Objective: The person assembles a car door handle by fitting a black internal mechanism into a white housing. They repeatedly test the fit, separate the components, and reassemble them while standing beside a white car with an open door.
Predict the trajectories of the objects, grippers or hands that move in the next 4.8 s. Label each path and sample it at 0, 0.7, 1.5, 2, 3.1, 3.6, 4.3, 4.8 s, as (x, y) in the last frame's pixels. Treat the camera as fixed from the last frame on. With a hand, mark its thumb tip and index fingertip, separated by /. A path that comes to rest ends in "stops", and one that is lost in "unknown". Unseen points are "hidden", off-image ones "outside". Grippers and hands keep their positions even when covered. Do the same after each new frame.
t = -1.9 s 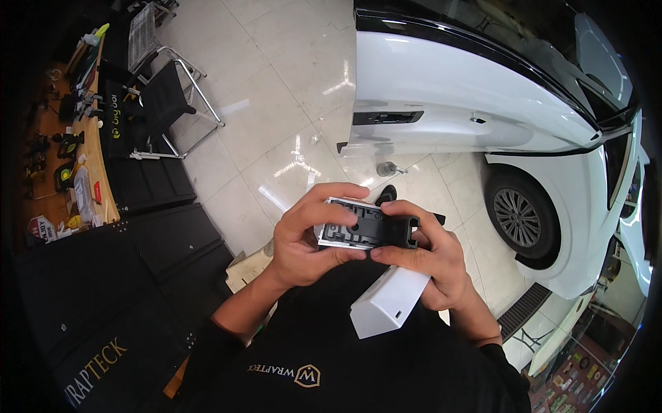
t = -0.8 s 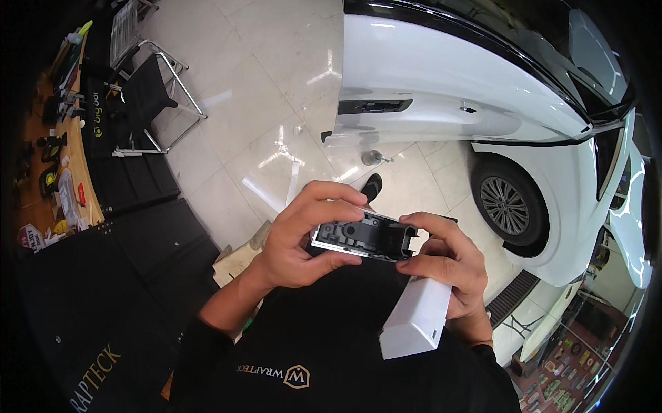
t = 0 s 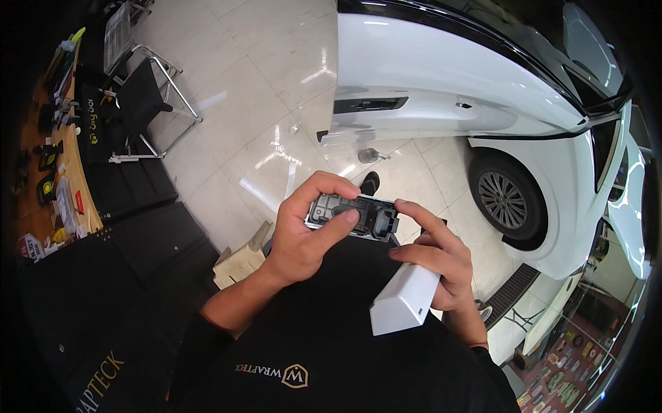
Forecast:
silver-white door handle housing: (341, 222) (344, 226) (344, 227) (339, 233) (312, 257) (202, 227) (80, 232) (59, 194)
silver-white door handle housing: (405, 298) (392, 305) (414, 315) (375, 302) (370, 203) (212, 171) (76, 168) (72, 177)
black handle mechanism insert: (359, 217) (359, 218) (355, 228) (364, 234) (336, 210) (211, 192) (80, 186) (78, 195)
black handle mechanism insert: hidden (443, 232) (443, 234) hidden (376, 249) (244, 199) (88, 178) (82, 182)
left hand: (350, 218)/(350, 198) (348, 219)/(353, 198) (352, 234)/(344, 192) (367, 256)/(359, 205) (321, 256)/(323, 228) (198, 221)/(196, 209) (77, 228)/(78, 225) (58, 194)/(59, 194)
right hand: (406, 265)/(392, 251) (404, 278)/(392, 257) (412, 283)/(404, 262) (392, 277)/(373, 263) (375, 208)/(353, 199) (221, 178)/(211, 182) (78, 172)/(78, 179) (72, 176)/(76, 183)

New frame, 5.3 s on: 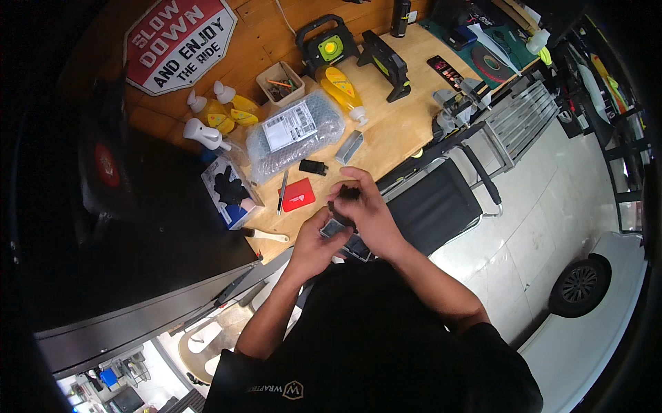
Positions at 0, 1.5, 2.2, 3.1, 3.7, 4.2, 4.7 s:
silver-white door handle housing: (345, 237) (326, 255) (325, 256) (318, 274) (311, 245) (327, 253) (326, 252)
black handle mechanism insert: (346, 196) (350, 232) (355, 246) (341, 266) (330, 271) stops
left hand: (347, 230)/(346, 214) (363, 273)/(336, 218) (365, 276)/(328, 207) (360, 293)/(331, 239) (331, 295)/(302, 222) (317, 278)/(310, 229) (311, 276)/(315, 243)
right hand: (341, 199)/(345, 173) (363, 263)/(329, 256) (371, 267)/(361, 232) (353, 283)/(335, 248) (363, 278)/(338, 267) (359, 250)/(345, 202) (347, 249)/(335, 220)

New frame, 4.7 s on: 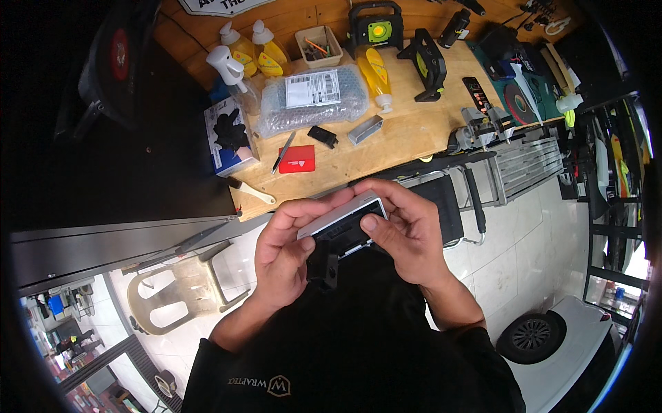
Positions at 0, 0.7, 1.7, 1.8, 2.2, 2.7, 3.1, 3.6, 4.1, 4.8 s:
silver-white door handle housing: (342, 218) (358, 220) (363, 205) (359, 205) (344, 195) (399, 133) stops
silver-white door handle housing: (364, 130) (364, 130) (364, 130) (364, 130) (364, 130) (364, 130) (366, 129) (337, 184) (372, 176) (338, 226)
black handle mechanism insert: (323, 136) (323, 136) (323, 136) (323, 136) (323, 136) (333, 142) (278, 185) (322, 187) (362, 169) (357, 226)
black handle mechanism insert: (337, 242) (348, 243) (358, 227) (354, 225) (341, 200) (397, 136) (411, 148) stops
left hand: (311, 243)/(325, 207) (344, 238)/(351, 206) (328, 232)/(341, 197) (323, 225)/(339, 195) (316, 197)/(325, 190) (321, 147)/(332, 131) (290, 184)/(291, 187) (311, 182)/(329, 191) (339, 170)/(362, 181) (324, 175)/(361, 186)
right hand: (361, 223)/(355, 188) (352, 231)/(353, 199) (387, 199)/(375, 178) (384, 200)/(374, 177) (356, 187)/(356, 180) (404, 122)/(403, 115) (358, 135)/(365, 137) (328, 220)/(332, 208) (357, 195)/(369, 168) (380, 231)/(378, 219)

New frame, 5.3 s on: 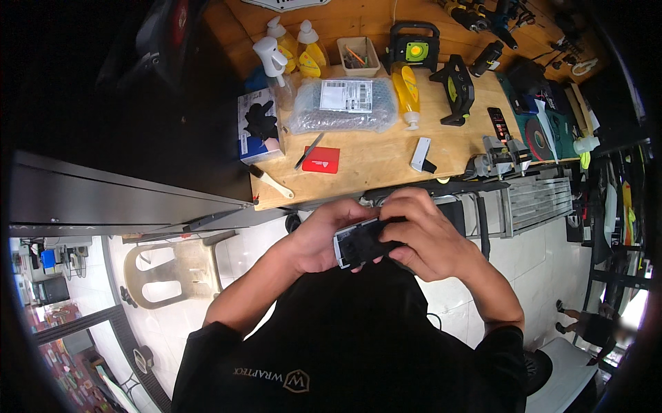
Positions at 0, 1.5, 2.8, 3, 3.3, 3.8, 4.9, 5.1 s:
silver-white door handle housing: (354, 245) (386, 213) (386, 200) (385, 204) (386, 195) (396, 204) (396, 202) (401, 201)
black handle mechanism insert: (367, 243) (470, 205) (465, 203) (470, 210) (451, 204) (474, 216) (483, 201) (502, 198)
left hand: (364, 201)/(389, 218) (363, 210)/(386, 166) (384, 196)/(382, 164) (384, 196)/(390, 178) (364, 172)/(372, 161) (376, 196)/(374, 182) (368, 186)/(371, 173) (372, 199)/(373, 170)
right hand: (387, 257)/(385, 240) (370, 268)/(385, 232) (384, 217)/(389, 207) (383, 217)/(385, 208) (414, 208)/(391, 190) (405, 212)/(391, 195) (395, 239)/(400, 189) (386, 238)/(400, 189)

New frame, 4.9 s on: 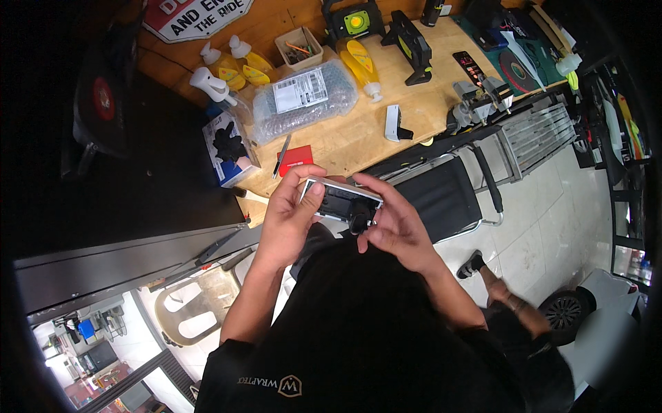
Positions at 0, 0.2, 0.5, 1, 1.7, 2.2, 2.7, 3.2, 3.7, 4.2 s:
silver-white door handle housing: (392, 122) (392, 122) (392, 122) (399, 124) (373, 390) outside outside outside outside outside
silver-white door handle housing: (341, 198) (346, 195) (341, 191) (309, 179) (350, 336) outside outside outside outside outside
black handle mechanism insert: (346, 206) (352, 200) (346, 194) (318, 183) (336, 349) outside outside outside outside outside
black handle mechanism insert: (404, 133) (404, 133) (404, 133) (391, 234) (354, 381) outside outside outside hidden hidden
left hand: (322, 184)/(326, 169) (330, 196)/(325, 166) (327, 189)/(322, 161) (288, 149)/(330, 158) (368, 326)/(375, 340) outside outside outside outside outside
right hand: (361, 232)/(357, 177) (354, 233)/(357, 177) (364, 211)/(362, 167) (395, 136)/(406, 124) (374, 405)/(388, 385) outside outside outside outside outside

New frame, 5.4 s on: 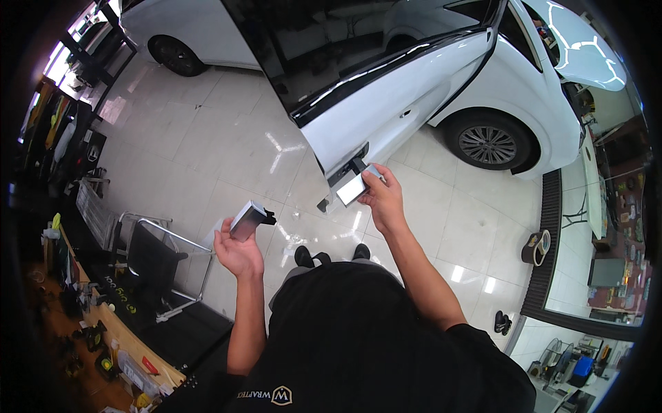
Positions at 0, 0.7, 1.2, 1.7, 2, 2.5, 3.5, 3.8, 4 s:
silver-white door handle housing: (246, 220) (246, 211) (290, 224) (306, 220) (309, 219) (303, 221) (315, 224) stops
black handle mechanism insert: (267, 217) (269, 213) (280, 221) (297, 234) (299, 232) hidden hidden hidden hidden
left hand: (214, 233)/(228, 220) (218, 206)/(228, 203) (297, 187)/(301, 171) (324, 186)/(321, 177) (326, 186)/(321, 177) (318, 186)/(316, 177) (324, 185)/(318, 173) (330, 187)/(321, 178) (330, 186)/(323, 179)

